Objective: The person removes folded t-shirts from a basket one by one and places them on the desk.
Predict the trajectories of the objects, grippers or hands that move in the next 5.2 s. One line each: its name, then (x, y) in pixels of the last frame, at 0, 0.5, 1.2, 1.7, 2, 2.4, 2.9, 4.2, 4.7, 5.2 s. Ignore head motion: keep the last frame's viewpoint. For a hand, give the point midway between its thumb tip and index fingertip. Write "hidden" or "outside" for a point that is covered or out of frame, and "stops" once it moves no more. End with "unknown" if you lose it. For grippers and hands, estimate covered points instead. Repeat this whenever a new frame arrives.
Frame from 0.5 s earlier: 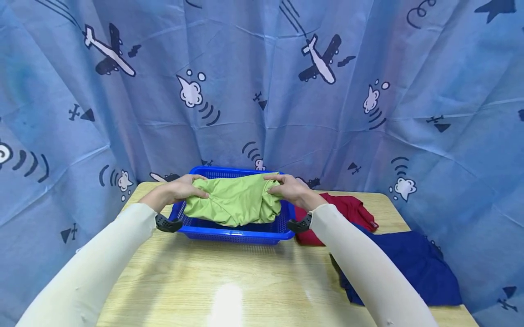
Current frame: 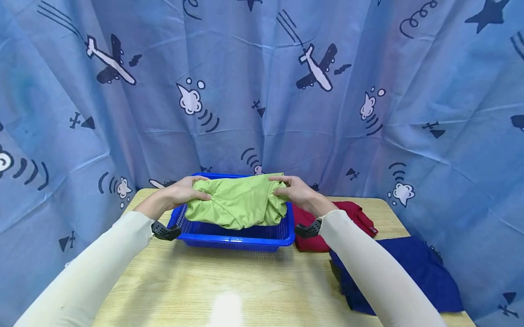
light green folded t-shirt: (237, 201) (244, 200) (258, 198) (272, 200) (281, 200) (294, 203) (308, 206) (344, 226) (358, 236) (357, 250)
left hand: (221, 190) (226, 187) (238, 187) (249, 188) (258, 188) (269, 189) (282, 192) (316, 211) (331, 223) (329, 238)
right hand: (280, 186) (290, 184) (306, 182) (319, 183) (328, 185) (339, 186) (354, 190) (387, 207) (398, 216) (396, 231)

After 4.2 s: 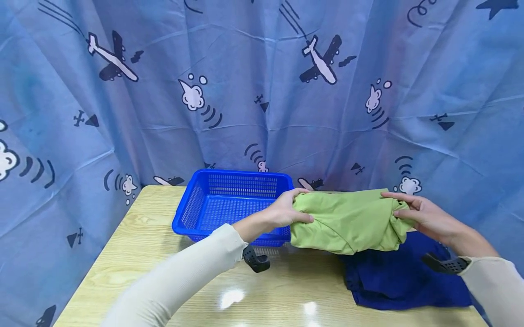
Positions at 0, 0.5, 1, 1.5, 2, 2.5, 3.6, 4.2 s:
light green folded t-shirt: (350, 221) (364, 231) (363, 245) (355, 257) (347, 262) (340, 266) stops
left hand: (321, 207) (337, 219) (334, 233) (327, 248) (316, 257) (308, 260) stops
right hand: (394, 202) (405, 211) (402, 226) (397, 242) (389, 248) (383, 256) (379, 258) (385, 253)

